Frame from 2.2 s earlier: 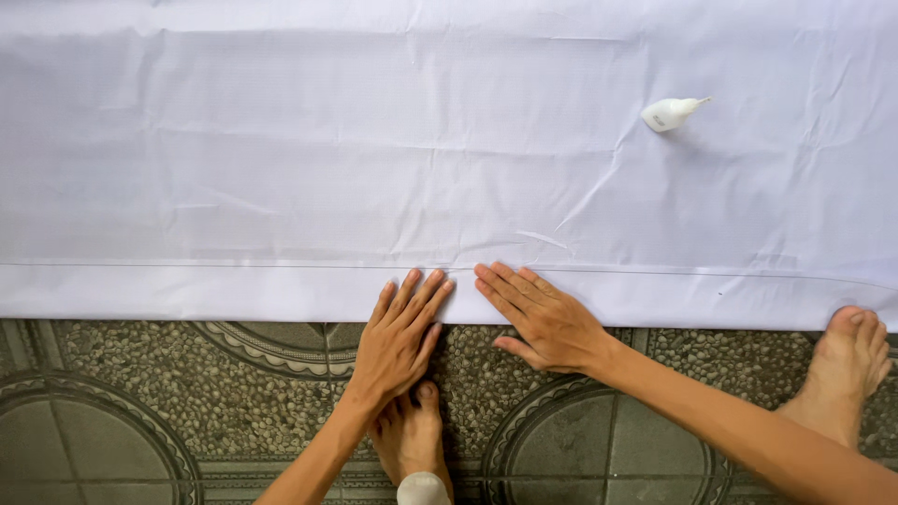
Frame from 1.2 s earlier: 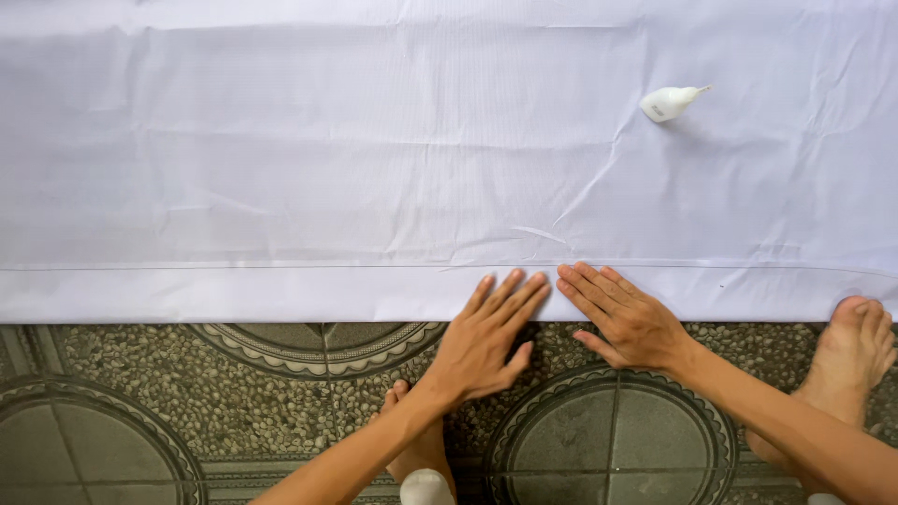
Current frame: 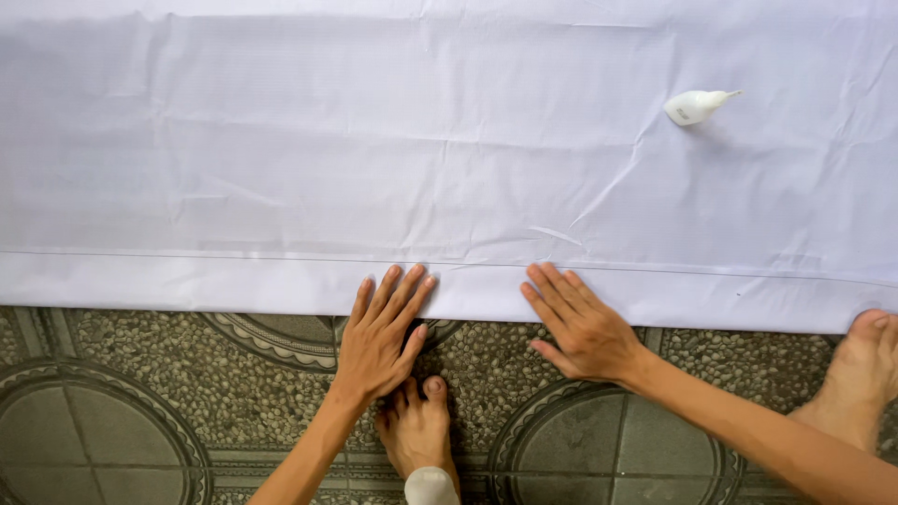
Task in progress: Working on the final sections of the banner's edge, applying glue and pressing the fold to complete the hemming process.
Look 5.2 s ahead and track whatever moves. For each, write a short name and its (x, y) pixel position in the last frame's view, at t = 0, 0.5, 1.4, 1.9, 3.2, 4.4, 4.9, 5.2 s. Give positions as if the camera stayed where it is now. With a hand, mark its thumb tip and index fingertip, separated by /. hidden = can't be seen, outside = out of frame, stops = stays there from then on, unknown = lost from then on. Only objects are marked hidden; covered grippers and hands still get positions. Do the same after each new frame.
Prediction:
large white banner: (456, 160) (456, 160) (456, 160) (456, 160) (456, 160) (423, 156) (464, 135) (508, 126)
left hand: (427, 326)/(436, 278) (430, 315)/(432, 268) (347, 304)/(339, 258) (392, 305)/(381, 258) (403, 320)/(417, 283) (416, 288)/(418, 254) (553, 306)/(585, 265) (584, 293)/(605, 264)
right hand: (531, 345)/(520, 287) (458, 344)/(442, 283) (440, 345)/(437, 278) (444, 300)/(429, 264) (553, 340)/(540, 285) (506, 303)/(499, 265) (591, 314)/(581, 280) (653, 304)/(653, 263)

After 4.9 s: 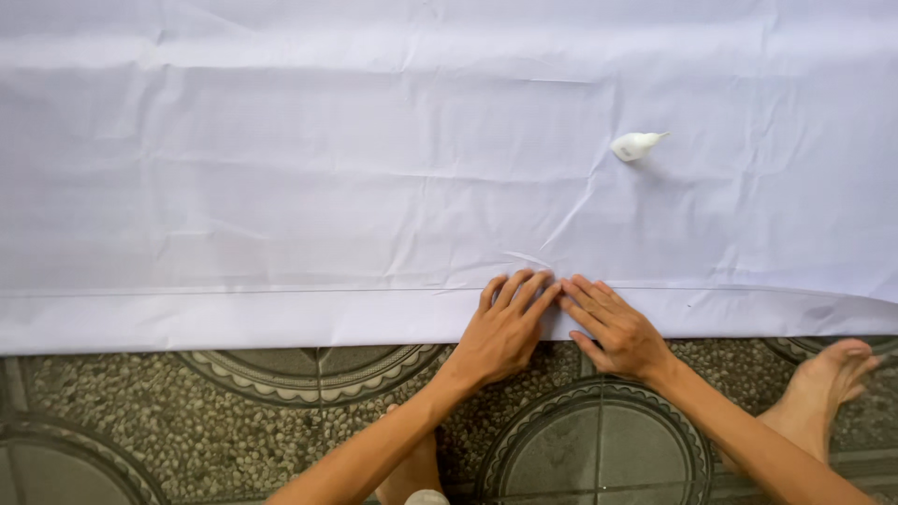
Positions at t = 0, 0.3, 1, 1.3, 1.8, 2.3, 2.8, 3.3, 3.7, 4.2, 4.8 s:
large white banner: (449, 171) (483, 165) (593, 160) (656, 145) (681, 156) (669, 150) (660, 149) (637, 158) (630, 161) (630, 164) (661, 174)
left hand: (532, 325)/(558, 284) (559, 311)/(576, 283) (596, 293)/(597, 283) (597, 293)/(602, 282) (602, 291)/(604, 283) (605, 289)/(611, 284) (606, 291)/(615, 288) (630, 309)/(631, 289) (609, 308)/(614, 296) (654, 286)/(656, 288) (692, 315)/(704, 276)
right hand: (566, 330)/(556, 298) (620, 318)/(616, 281) (641, 318)/(631, 282) (665, 318)/(656, 280) (681, 319)/(675, 278) (677, 323)/(672, 282) (675, 327)/(667, 289) (659, 313)/(661, 282) (654, 312)/(652, 303) (670, 191)/(715, 145) (696, 331)/(689, 286)

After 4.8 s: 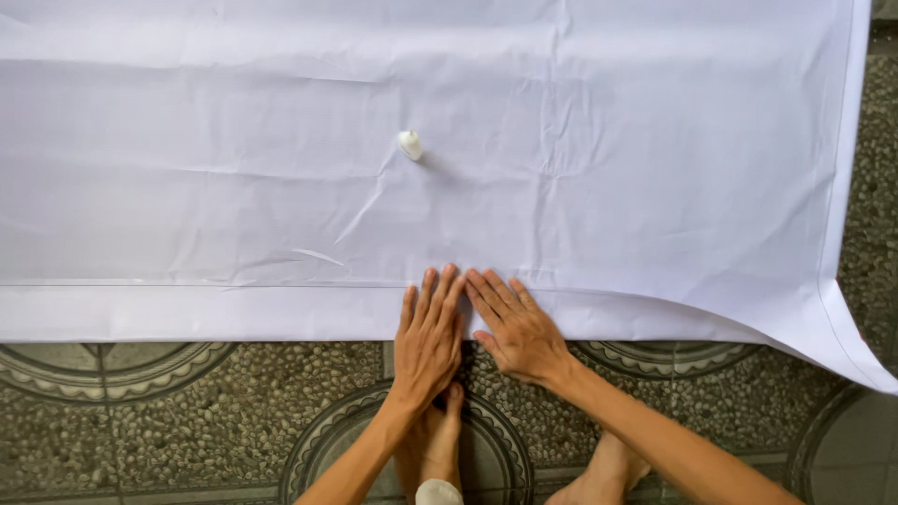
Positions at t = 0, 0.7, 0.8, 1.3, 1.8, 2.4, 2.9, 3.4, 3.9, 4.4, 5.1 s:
large white banner: (428, 171) (439, 179) (436, 178) (444, 178) (454, 179) (449, 177) (465, 187) (491, 182) (534, 167) (569, 148) (686, 146)
left hand: (460, 315)/(464, 274) (530, 333)/(543, 291) (540, 328)/(555, 288) (541, 327)/(558, 289) (542, 328)/(560, 290) (543, 304)/(545, 271) (564, 292)/(541, 289) (610, 315)/(618, 273) (618, 316)/(624, 270) (624, 316)/(671, 271) (698, 326)/(712, 288)
right hand: (473, 331)/(464, 286) (565, 316)/(562, 271) (567, 317)/(562, 272) (684, 312)/(683, 267) (741, 303)/(749, 259) (558, 313)/(567, 275) (611, 273)/(630, 281) (617, 272)/(631, 274) (638, 328)/(642, 284) (679, 315)/(691, 274) (761, 311)/(778, 270)

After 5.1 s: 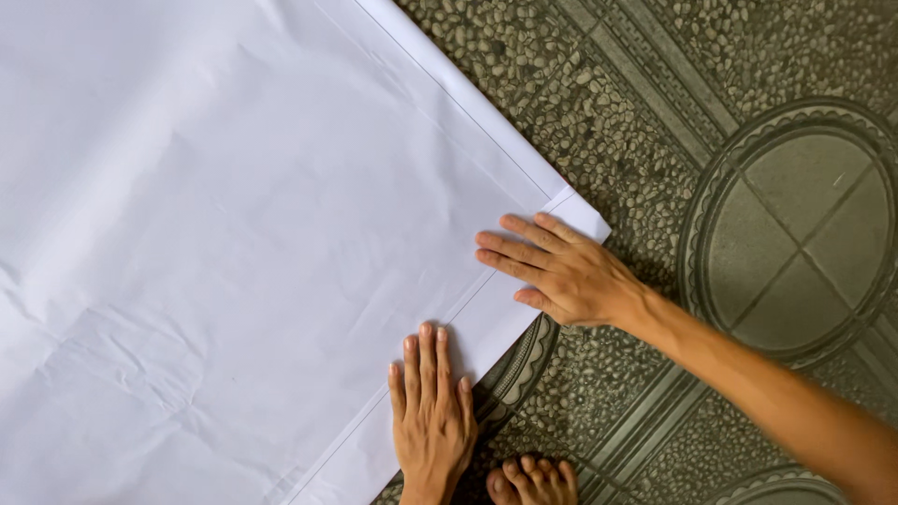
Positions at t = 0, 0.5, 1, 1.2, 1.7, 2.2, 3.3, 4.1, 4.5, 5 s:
large white banner: (246, 260) (224, 277) (128, 390) (95, 458) outside outside outside outside outside outside
left hand: (464, 381)/(440, 332) (472, 387)/(443, 337) outside/(307, 460) outside outside outside outside outside outside outside
right hand: (514, 294)/(481, 253) (538, 251)/(515, 198) (527, 260)/(510, 194) (519, 261)/(504, 194) (383, 444)/(330, 412) outside outside outside outside outside

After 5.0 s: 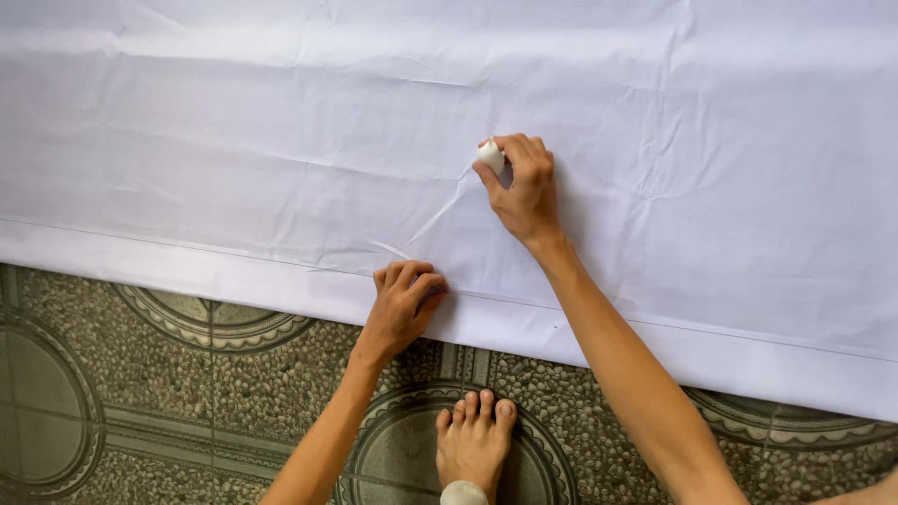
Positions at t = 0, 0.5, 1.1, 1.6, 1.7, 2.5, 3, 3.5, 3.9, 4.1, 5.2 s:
small white glue bottle: (490, 157) (476, 284) (468, 287) (505, 296) (514, 296) (585, 306) (631, 310) (672, 315) (702, 318) (716, 320) (618, 212)
large white banner: (477, 175) (464, 174) (453, 177) (473, 181) (473, 183) (504, 191) (522, 191) (535, 196) (538, 197) (521, 196) (499, 196)
left hand: (442, 293)/(443, 289) (429, 290)/(427, 293) (420, 287)/(423, 288) (422, 286)/(424, 286) (422, 287)/(424, 285) (423, 285)/(426, 285) (424, 284)/(428, 282) (425, 286)/(427, 278) (425, 286)/(426, 279) (422, 286)/(425, 278) (502, 351)/(503, 317)
right hand: (478, 167)/(484, 150) (486, 287)/(480, 273) (470, 294)/(464, 282) (507, 302)/(502, 292) (519, 303)/(512, 293) (588, 313)/(583, 300) (634, 319)/(627, 303) (674, 321)/(670, 314) (707, 322)/(704, 315) (724, 326)/(722, 312) (605, 208)/(618, 195)

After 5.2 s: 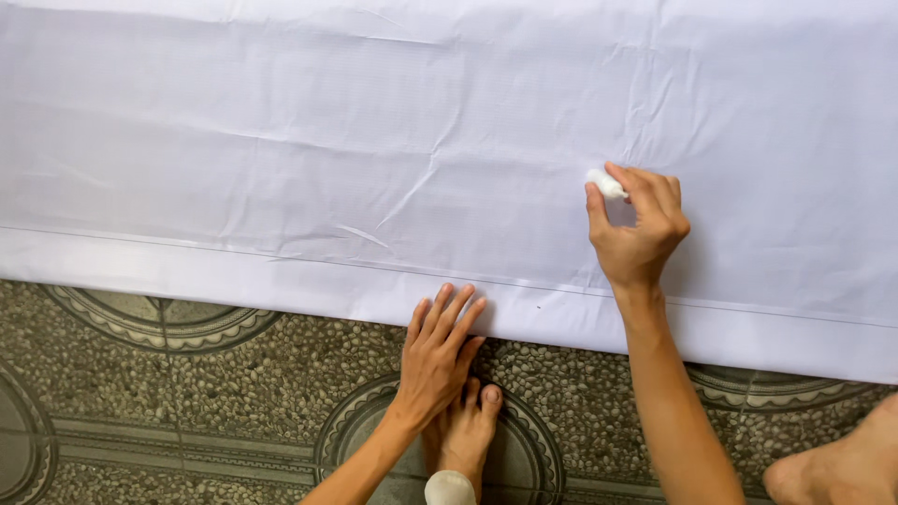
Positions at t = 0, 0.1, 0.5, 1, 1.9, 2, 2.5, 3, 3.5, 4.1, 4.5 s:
left hand: (486, 336)/(486, 301) (480, 325)/(479, 283) (482, 313)/(467, 269) (479, 306)/(445, 266) (511, 346)/(519, 296) (513, 348)/(522, 297) (568, 359)/(589, 304) (568, 361)/(592, 308) (450, 342)/(463, 293) (486, 355)/(497, 297) (525, 346)/(541, 292)
right hand: (592, 181)/(607, 167) (590, 175)/(604, 161) (589, 172)/(611, 156) (478, 376)/(468, 332) (534, 365)/(529, 301) (547, 365)/(541, 301) (588, 369)/(588, 310) (642, 365)/(636, 309) (639, 368)/(634, 318) (526, 373)/(517, 314) (558, 362)/(539, 315)

